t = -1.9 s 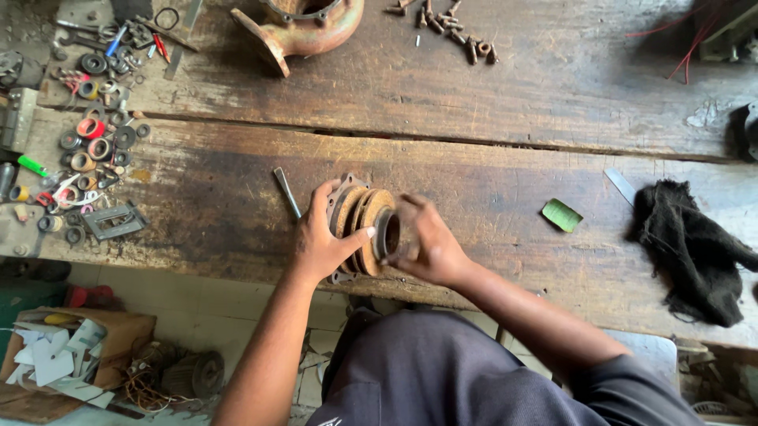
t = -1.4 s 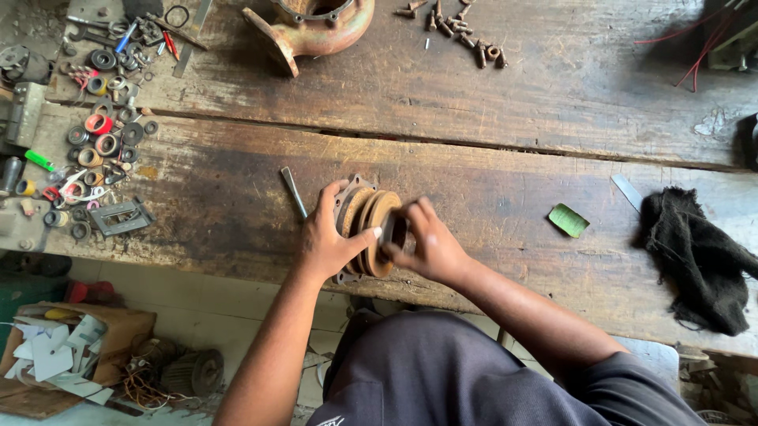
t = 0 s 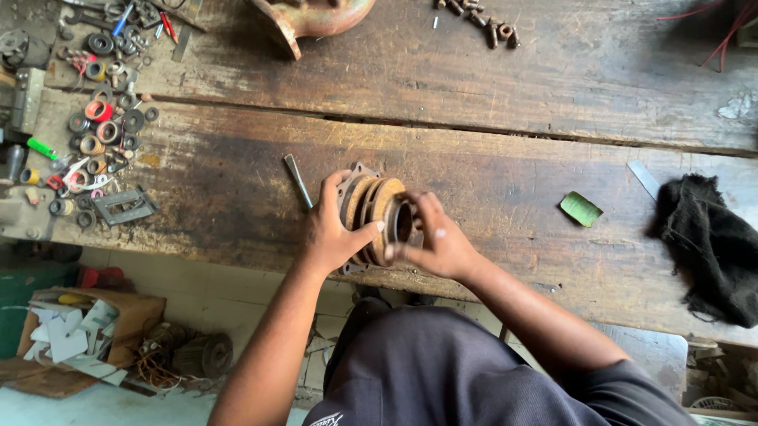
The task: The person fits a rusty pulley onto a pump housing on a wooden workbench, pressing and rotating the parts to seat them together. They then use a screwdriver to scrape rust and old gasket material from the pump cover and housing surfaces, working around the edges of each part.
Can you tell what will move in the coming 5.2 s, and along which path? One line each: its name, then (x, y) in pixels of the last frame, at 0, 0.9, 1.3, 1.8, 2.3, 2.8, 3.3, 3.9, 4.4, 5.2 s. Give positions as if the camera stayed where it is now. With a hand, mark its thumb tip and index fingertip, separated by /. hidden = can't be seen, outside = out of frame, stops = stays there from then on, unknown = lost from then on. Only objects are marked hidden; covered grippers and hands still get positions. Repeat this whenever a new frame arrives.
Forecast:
rusty flanged pump cover: (356, 214) (358, 212) (363, 211) (360, 212) (370, 212) (356, 211) (349, 208) (367, 212) (371, 211) (391, 224)
rusty round pulley (impeller): (390, 221) (390, 223) (395, 222) (392, 224) (399, 224) (388, 224) (384, 221) (414, 256) (519, 241) (522, 242)
left hand: (380, 224)/(344, 171) (381, 226)/(348, 172) (390, 228)/(355, 172) (384, 228)/(352, 173) (392, 228)/(364, 173) (376, 217)/(347, 170) (358, 202)/(344, 172) (365, 185)/(373, 163) (368, 189)/(370, 165) (378, 221)/(375, 206)
right hand: (390, 250)/(403, 193) (395, 254)/(403, 196) (393, 232)/(414, 201) (401, 258)/(400, 209) (399, 238)/(414, 203) (390, 257)/(398, 200) (380, 246)/(398, 196) (402, 290)/(428, 247) (497, 236)/(548, 201) (629, 180)/(637, 169)

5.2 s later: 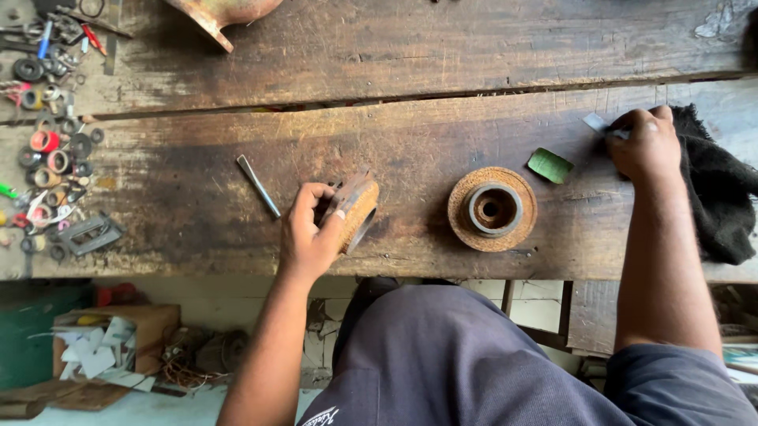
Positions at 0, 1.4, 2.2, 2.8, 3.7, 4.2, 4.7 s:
short hacksaw blade piece: (606, 127) (386, 216) (357, 216) (357, 212) (357, 216) (396, 228) (596, 249)
left hand: (337, 213)/(331, 198) (322, 203)/(314, 189) (338, 215)/(332, 194) (337, 212)/(331, 190) (341, 216)/(334, 196) (334, 216)/(331, 196) (324, 201)/(317, 181)
right hand: (600, 126)/(609, 113) (388, 227)/(390, 203) (356, 228)/(360, 204) (363, 236)/(362, 207) (355, 231)/(361, 213) (397, 243)/(403, 210) (582, 232)/(593, 216)

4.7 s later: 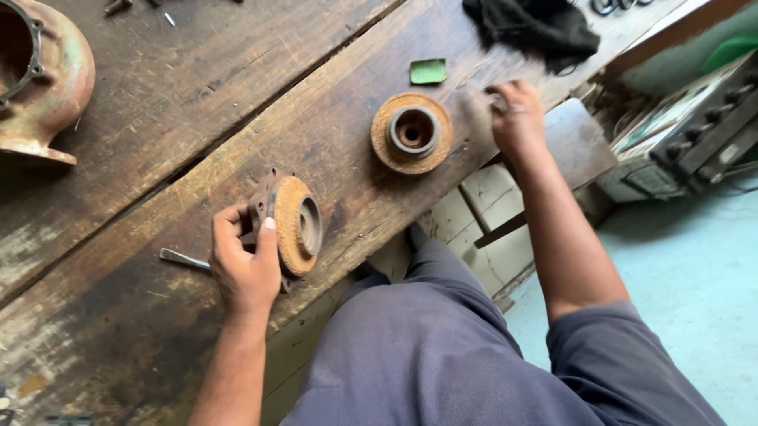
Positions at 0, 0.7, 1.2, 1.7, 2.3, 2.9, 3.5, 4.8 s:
rusty flanged pump cover: (291, 226) (284, 230) (284, 173) (313, 74) (298, 127) (292, 212) (290, 209) (288, 224)
short hacksaw blade piece: (502, 104) (484, 86) stops
green and yellow screwdriver: hidden hidden hidden hidden (265, 287) (323, 342) (294, 205) (349, 238)
left hand: (269, 223)/(249, 211) (287, 303)/(274, 304) (303, 318)/(306, 318) (258, 272)/(245, 281) (262, 290)/(272, 282) (344, 349)/(353, 335) (306, 224)/(286, 197) (279, 270)/(266, 253)
right hand: (484, 100)/(482, 82) (291, 230)/(226, 215) (290, 149)/(245, 163) (338, 63)/(295, 42) (317, 100)/(264, 110) (302, 221)/(246, 196) (300, 203)/(263, 198) (399, 243)/(359, 231)

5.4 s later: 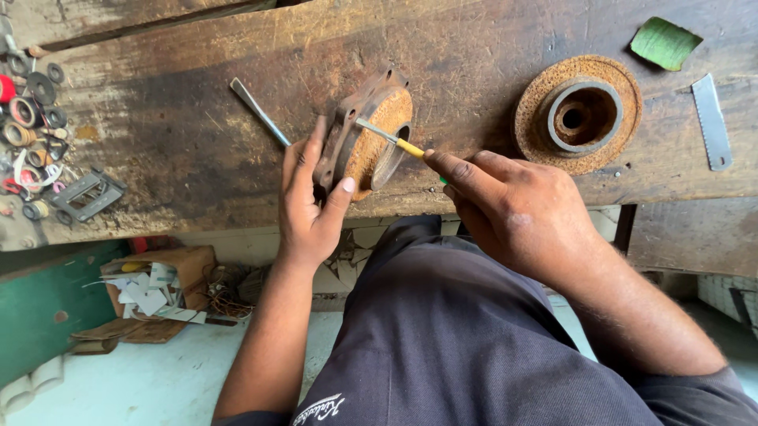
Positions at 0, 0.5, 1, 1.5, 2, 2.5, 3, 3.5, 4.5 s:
rusty flanged pump cover: (367, 136) (388, 141) (386, 140) (385, 140) (390, 140) (390, 141) (353, 128) (333, 127) (347, 132)
green and yellow screwdriver: (419, 153) (434, 158) (423, 160) (444, 165) (443, 168) (438, 171) (480, 154) (437, 170) (457, 129)
left hand: (347, 179)/(322, 128) (371, 152)/(360, 118) (366, 154)/(340, 106) (364, 155)/(343, 111) (370, 153)/(358, 123) (375, 154)/(365, 123) (316, 122)/(301, 92) (278, 105)/(277, 90) (310, 118)/(303, 110)
right hand: (452, 196)/(428, 149) (476, 205)/(443, 154) (454, 201)/(425, 154) (484, 207)/(457, 159) (488, 224)/(446, 164) (482, 237)/(444, 173) (504, 201)/(495, 147) (468, 209)/(451, 167) (471, 155)/(467, 129)

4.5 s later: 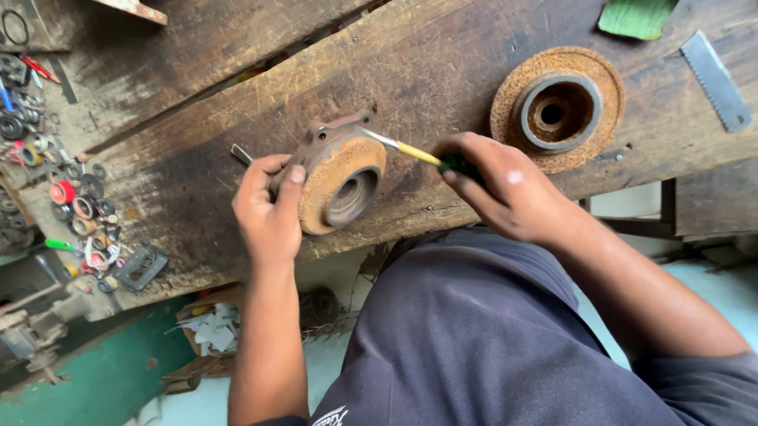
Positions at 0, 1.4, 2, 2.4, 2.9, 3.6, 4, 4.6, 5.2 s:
rusty flanged pump cover: (336, 175) (368, 183) (364, 183) (356, 181) (356, 176) (362, 179) (364, 180) (363, 178) (370, 178)
green and yellow screwdriver: (429, 157) (409, 194) (404, 209) (387, 217) (383, 191) (393, 185) (390, 189) (391, 188) (407, 186)
left hand: (299, 171)/(293, 165) (345, 201)/(332, 164) (335, 206)/(320, 169) (320, 203)/(305, 167) (319, 198)/(304, 164) (331, 199)/(318, 166) (333, 200)/(320, 167) (335, 200)/(321, 168) (346, 202)/(329, 168)
right hand: (447, 180)/(439, 155) (443, 227)/(389, 183) (413, 225)/(379, 193) (397, 212)/(360, 199) (431, 215)/(372, 185) (444, 211)/(383, 174) (435, 213)/(379, 177) (437, 216)/(373, 175) (452, 206)/(384, 170)

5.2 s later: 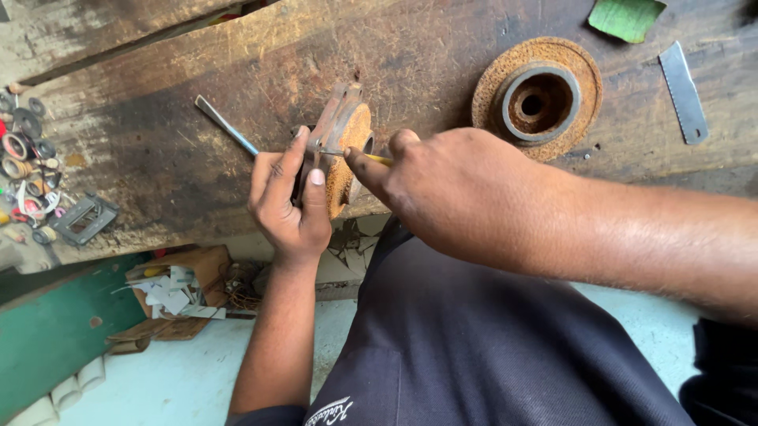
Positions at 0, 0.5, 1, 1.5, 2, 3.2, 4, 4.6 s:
rusty flanged pump cover: (341, 147) (335, 140) (318, 143) (318, 140) (318, 139) (317, 136) (327, 140) (315, 143)
green and yellow screwdriver: (379, 160) (360, 162) (351, 156) (340, 154) (352, 164) (345, 177) (356, 173) (379, 178)
left hand: (314, 170)/(299, 131) (303, 167)/(290, 131) (279, 157)/(258, 123) (273, 146)/(256, 114) (277, 149)/(263, 118) (282, 141)/(265, 113) (301, 153)/(269, 122) (281, 151)/(270, 127)
right hand: (422, 185)/(357, 140) (387, 191)/(333, 141) (389, 197)/(341, 144) (368, 188)/(333, 137) (375, 185)/(343, 152) (351, 195)/(325, 150) (365, 186)/(337, 154) (387, 200)/(366, 159)

